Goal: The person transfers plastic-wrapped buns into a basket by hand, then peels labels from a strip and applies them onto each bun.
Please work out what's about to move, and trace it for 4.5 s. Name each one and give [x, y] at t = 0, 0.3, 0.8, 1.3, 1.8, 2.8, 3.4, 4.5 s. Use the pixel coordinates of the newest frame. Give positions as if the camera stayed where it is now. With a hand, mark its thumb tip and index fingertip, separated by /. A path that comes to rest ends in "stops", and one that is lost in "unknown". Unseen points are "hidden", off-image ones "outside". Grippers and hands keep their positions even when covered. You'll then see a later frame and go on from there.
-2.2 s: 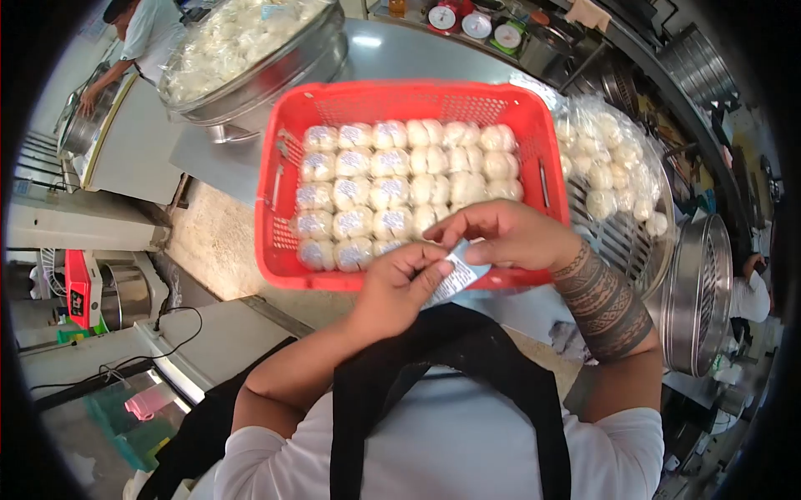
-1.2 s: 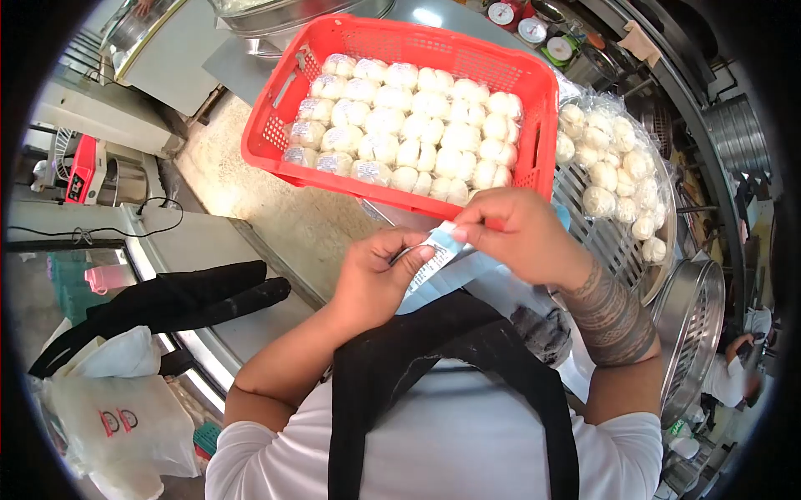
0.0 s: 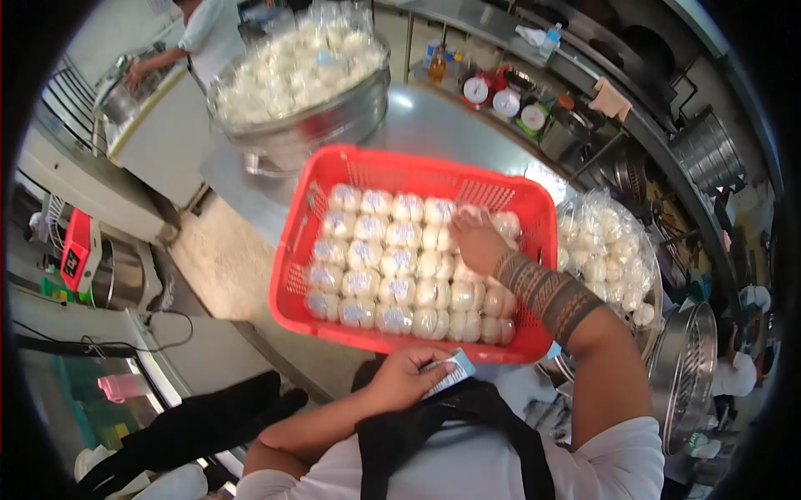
blue-backed strip of labels: [451, 371] [456, 368] [520, 388] [510, 399] [511, 415] [440, 379] [438, 374] [474, 387]
white printed label: [446, 231] [440, 207] stops
white printed label: hidden hidden hidden hidden [506, 386] [462, 295] hidden [439, 237]
left hand: [451, 369]/[455, 366] [454, 364]/[455, 365] [512, 399]/[512, 395] [508, 393]/[508, 388] [513, 404]/[509, 392] [431, 388]/[436, 382] [429, 385]/[434, 378] [471, 387]/[476, 378]
right hand: [462, 244]/[455, 225] [461, 303]/[452, 297] [530, 394]/[527, 384] [579, 383]/[580, 378] [533, 424]/[536, 408] [466, 293]/[462, 290] [449, 244]/[439, 234] [489, 391]/[486, 375]

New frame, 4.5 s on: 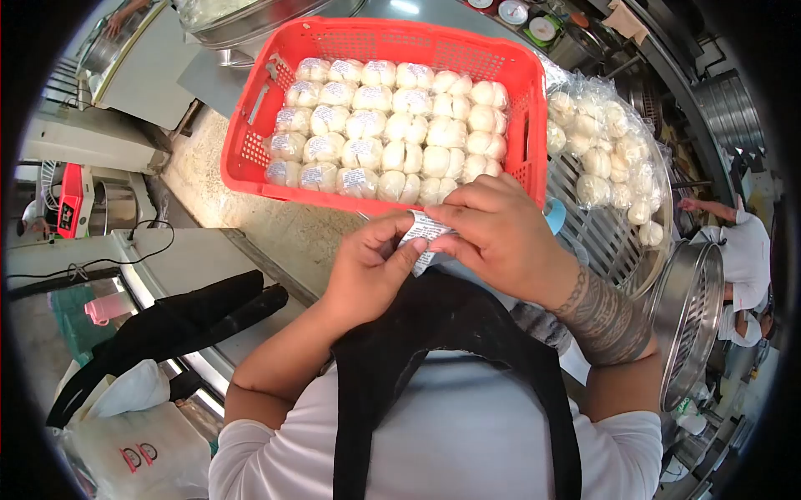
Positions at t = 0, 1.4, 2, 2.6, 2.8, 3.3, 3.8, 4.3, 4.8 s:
blue-backed strip of labels: [424, 239] [400, 242] [417, 236] [434, 262] [424, 259] [410, 244] [392, 231] [391, 227] [431, 253]
white printed label: [427, 226] hidden [407, 127] stops
white printed label: hidden hidden [420, 216] [435, 240] [424, 240] [408, 185] [398, 151] [402, 156] [402, 156]
white printed label: hidden hidden hidden hidden hidden hidden hidden [394, 215] [430, 236]
left hand: [422, 242]/[429, 231] [393, 247]/[400, 242] [415, 227]/[418, 227] [427, 255]/[433, 248] [417, 252]/[423, 245] [398, 251]/[406, 244] [379, 237]/[387, 229] [381, 220]/[385, 220] [427, 253]/[434, 245]
right hand: [442, 244]/[437, 219] [402, 160]/[401, 117] [440, 243]/[432, 229] [447, 259]/[442, 239] [436, 250]/[436, 239] [415, 136]/[415, 133] [406, 178]/[400, 142] [442, 174]/[436, 152] [449, 256]/[446, 234]

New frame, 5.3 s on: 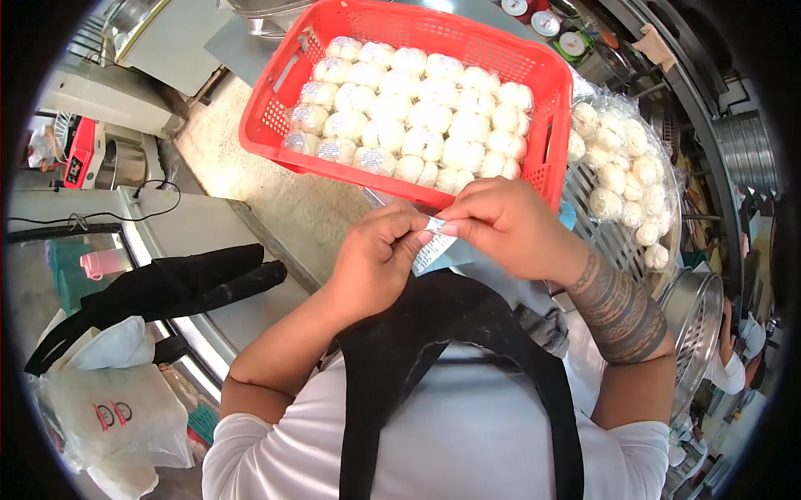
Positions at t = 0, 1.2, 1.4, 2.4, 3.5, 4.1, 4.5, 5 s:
blue-backed strip of labels: [434, 245] [425, 228] [428, 224] [453, 192] [434, 174] [449, 172] [487, 227] [466, 235]
white printed label: [437, 226] [414, 172] stops
white printed label: hidden hidden hidden [464, 175] [482, 79] stops
white printed label: hidden hidden hidden hidden hidden [463, 162] [490, 219] [472, 222]
left hand: [425, 234]/[430, 230] [413, 236]/[422, 231] [416, 229]/[420, 227] [460, 185]/[461, 183] [423, 176]/[433, 174] [453, 170]/[447, 181] [484, 230]/[491, 226] [461, 235]/[469, 225]
right hand: [450, 230]/[448, 224] [434, 180]/[428, 176] [441, 181]/[430, 171] [476, 194]/[482, 178] [480, 106]/[482, 85] [487, 163]/[486, 152] [503, 240]/[510, 212] [492, 241]/[488, 219]

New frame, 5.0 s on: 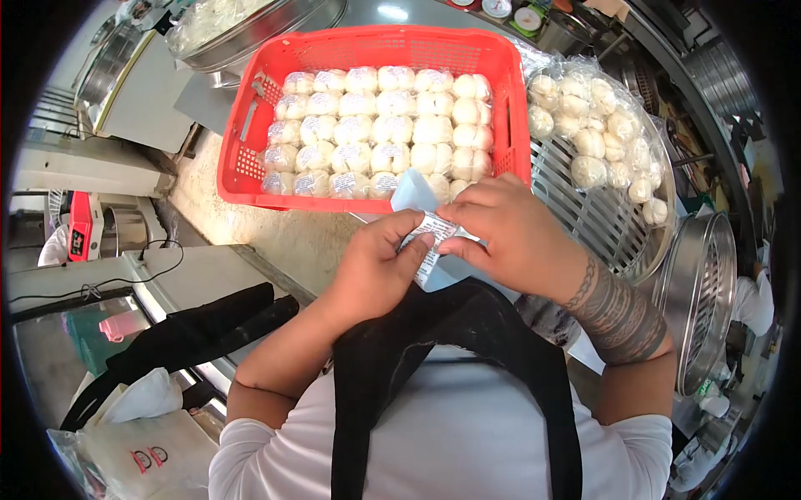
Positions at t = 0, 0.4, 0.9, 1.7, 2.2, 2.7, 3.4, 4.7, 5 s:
blue-backed strip of labels: [429, 239] [404, 218] [395, 192] [390, 187] [423, 214] [428, 233] [417, 219] [446, 230] [436, 234]
white printed label: [437, 225] [414, 208] [437, 84] [434, 103] stops
white printed label: hidden hidden hidden [406, 208] [430, 208] [436, 223] hidden [433, 129] [433, 129]
left hand: [426, 240]/[433, 229] [402, 219]/[410, 209] [380, 195]/[393, 189] [381, 191]/[382, 194] [426, 211]/[428, 203] [426, 238]/[433, 225] [400, 240]/[414, 228] [439, 240]/[447, 222] [425, 234]/[433, 221]
right hand: [454, 240]/[445, 220] [425, 218]/[419, 201] [442, 81]/[442, 82] [437, 139]/[447, 127] [438, 211]/[436, 188] [451, 232]/[443, 216] [436, 124]/[437, 123] [463, 242]/[461, 215] [457, 230]/[449, 213]

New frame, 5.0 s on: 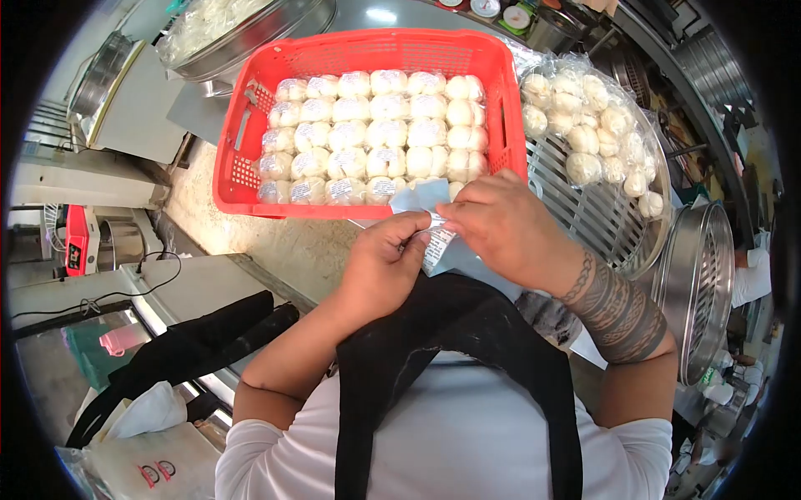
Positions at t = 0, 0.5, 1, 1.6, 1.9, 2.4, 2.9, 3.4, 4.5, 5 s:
blue-backed strip of labels: [437, 237] [433, 231] [421, 223] [436, 224] [465, 234] [449, 245] [438, 240] [389, 280] [394, 252] [439, 227]
white printed label: [439, 221] [432, 186] [427, 159] stops
white printed label: hidden hidden hidden [441, 201] [464, 211] [454, 228] [482, 147] hidden [426, 188] [426, 188]
left hand: [425, 238]/[433, 225] [409, 253]/[424, 243] [395, 243]/[406, 237] [429, 216]/[429, 216] [459, 245]/[461, 234] [443, 245]/[448, 232] [426, 263]/[441, 252] [353, 317]/[364, 309] [391, 244]/[388, 241] [425, 232]/[425, 224]
right hand: [457, 233]/[449, 216] [439, 140]/[441, 138] [439, 189]/[443, 185] [454, 207]/[453, 163] [479, 210]/[480, 177] [462, 244]/[455, 219] [484, 144]/[482, 138] [425, 187]/[428, 185] [445, 168]/[428, 149] [475, 167]/[480, 154]

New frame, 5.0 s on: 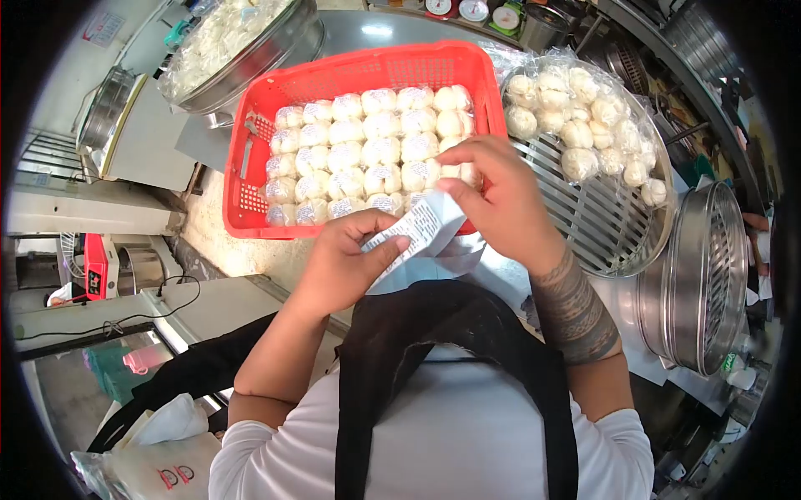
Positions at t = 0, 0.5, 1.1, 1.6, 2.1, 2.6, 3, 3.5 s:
blue-backed strip of labels: [418, 237] [374, 214] [379, 210] [369, 210] [379, 209] [389, 194] [430, 231] [393, 215]
white printed label: [424, 219] [366, 187] [419, 112] [439, 86] [444, 90] [450, 94] stops
left hand: [407, 244]/[408, 236] [375, 206]/[383, 202] [358, 210]/[368, 210] [352, 212]/[359, 211] [359, 207]/[365, 211] [380, 195]/[378, 211] [432, 233]/[435, 222] [391, 221]/[395, 208]
right hand: [446, 179]/[449, 165] [388, 206]/[393, 195] [452, 83]/[454, 84] [443, 111]/[452, 104] [427, 105]/[441, 93] [416, 161]/[415, 156] [446, 233]/[447, 210] [406, 217]/[405, 200]

